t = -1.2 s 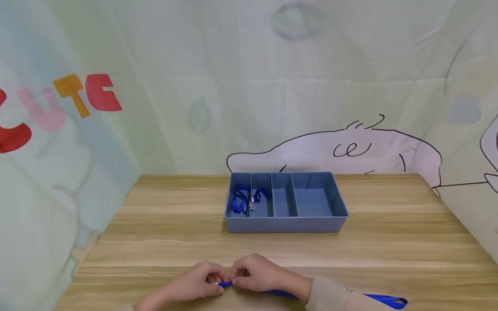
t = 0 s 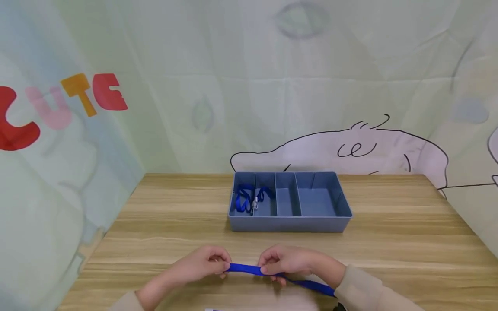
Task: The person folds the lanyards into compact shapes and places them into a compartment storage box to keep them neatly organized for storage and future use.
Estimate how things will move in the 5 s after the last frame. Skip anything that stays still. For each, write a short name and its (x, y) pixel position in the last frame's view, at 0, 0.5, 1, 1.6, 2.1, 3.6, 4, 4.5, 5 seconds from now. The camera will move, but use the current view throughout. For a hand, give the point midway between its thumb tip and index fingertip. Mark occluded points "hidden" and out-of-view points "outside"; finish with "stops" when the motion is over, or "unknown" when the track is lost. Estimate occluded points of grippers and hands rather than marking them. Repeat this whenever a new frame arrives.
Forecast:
blue lanyard with white clip: (296, 282) (292, 254) (293, 246) (283, 238) (285, 231) (292, 223) (285, 224) (288, 234) (295, 243)
left hand: (222, 265) (213, 255) (200, 247) (192, 241) (192, 239) (192, 232) (190, 233) (198, 240) (211, 236)
right hand: (253, 270) (290, 253) (325, 245) (353, 234) (356, 222) (370, 213) (363, 214) (361, 226) (364, 214)

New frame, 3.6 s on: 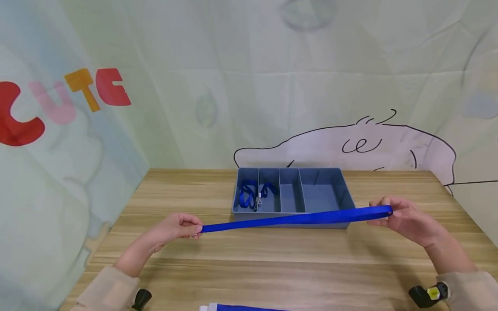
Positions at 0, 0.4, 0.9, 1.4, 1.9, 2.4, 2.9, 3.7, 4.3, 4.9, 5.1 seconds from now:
blue lanyard with white clip: (296, 219) (289, 220) (292, 231) (299, 240) (298, 242) (296, 252) (292, 246) (291, 236) (297, 224) (312, 222) (306, 215)
left hand: (196, 228) (194, 229) (202, 236) (215, 232) (234, 225) (272, 226) (278, 221) (274, 219) (256, 214) (268, 239) (256, 230)
right hand: (375, 210) (368, 211) (365, 223) (370, 211) (348, 203) (299, 215) (277, 217) (277, 222) (303, 230) (321, 186) (319, 196)

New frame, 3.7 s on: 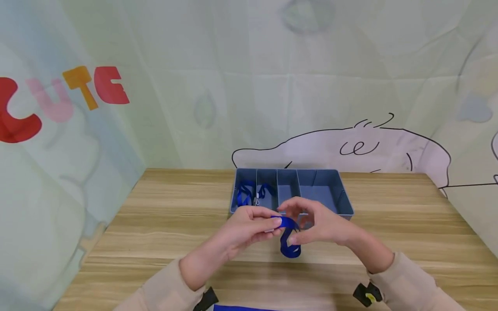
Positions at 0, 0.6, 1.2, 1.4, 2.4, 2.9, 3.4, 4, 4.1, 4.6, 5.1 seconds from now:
blue lanyard with white clip: (289, 237) (295, 225) (310, 223) (304, 216) (301, 218) (298, 215) (301, 221) (296, 218) (293, 220) (288, 223) (287, 225)
left hand: (273, 220) (254, 215) (266, 239) (254, 230) (241, 223) (245, 226) (244, 224) (239, 225) (236, 224) (239, 227) (239, 231)
right hand: (275, 223) (301, 231) (319, 187) (317, 197) (335, 214) (324, 206) (332, 214) (330, 209) (325, 212) (316, 216) (315, 217)

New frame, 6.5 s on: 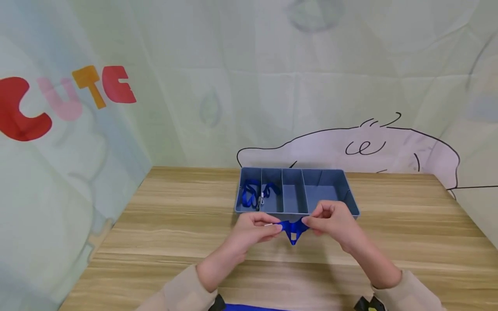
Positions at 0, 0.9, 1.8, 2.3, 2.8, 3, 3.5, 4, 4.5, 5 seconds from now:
blue lanyard with white clip: (293, 230) (288, 226) (296, 228) (295, 224) (300, 220) (298, 219) (294, 220) (296, 214) (292, 219) (292, 217)
right hand: (297, 220) (279, 221) (279, 225) (289, 222) (298, 207) (295, 208) (292, 218) (297, 205) (300, 227) (295, 211)

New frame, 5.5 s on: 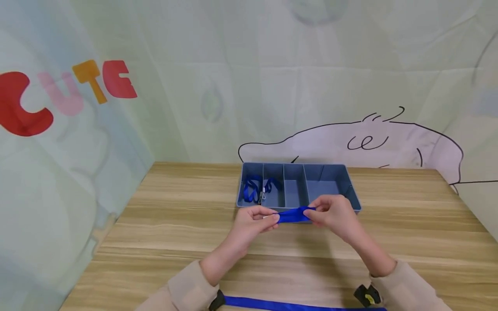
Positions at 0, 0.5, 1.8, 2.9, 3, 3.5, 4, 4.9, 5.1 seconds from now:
blue lanyard with white clip: (293, 215) (296, 212) (292, 211) (296, 219) (295, 222) (294, 221) (290, 217) (289, 190) (291, 182)
left hand: (269, 215) (277, 213) (282, 210) (281, 222) (281, 226) (281, 226) (276, 222) (276, 194) (276, 187)
right hand: (297, 212) (298, 209) (284, 209) (293, 216) (292, 219) (290, 217) (324, 186) (341, 179) (339, 180)

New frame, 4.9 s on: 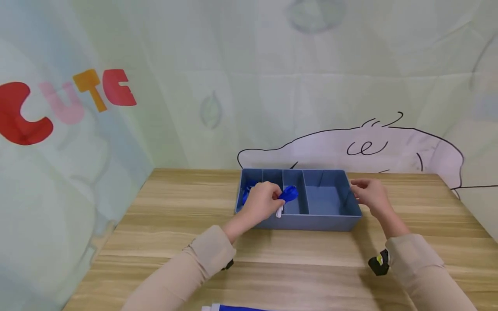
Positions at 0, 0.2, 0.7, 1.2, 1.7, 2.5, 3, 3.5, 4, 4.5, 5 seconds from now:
blue lanyard with white clip: (288, 195) (289, 188) (296, 182) hidden hidden (293, 193) stops
blue lanyard with white clip: (237, 308) (237, 308) (237, 308) (237, 308) (237, 308) (237, 308) hidden hidden hidden (294, 295) (299, 277)
left hand: (275, 200) (275, 193) (279, 185) (289, 187) (290, 191) (246, 190) (224, 296) (215, 300) (216, 299) (222, 293) (210, 278)
right hand: (341, 184) (338, 185) (338, 185) (338, 185) (338, 185) (341, 194) (280, 256) (237, 302) (229, 305) (247, 291) (312, 277)

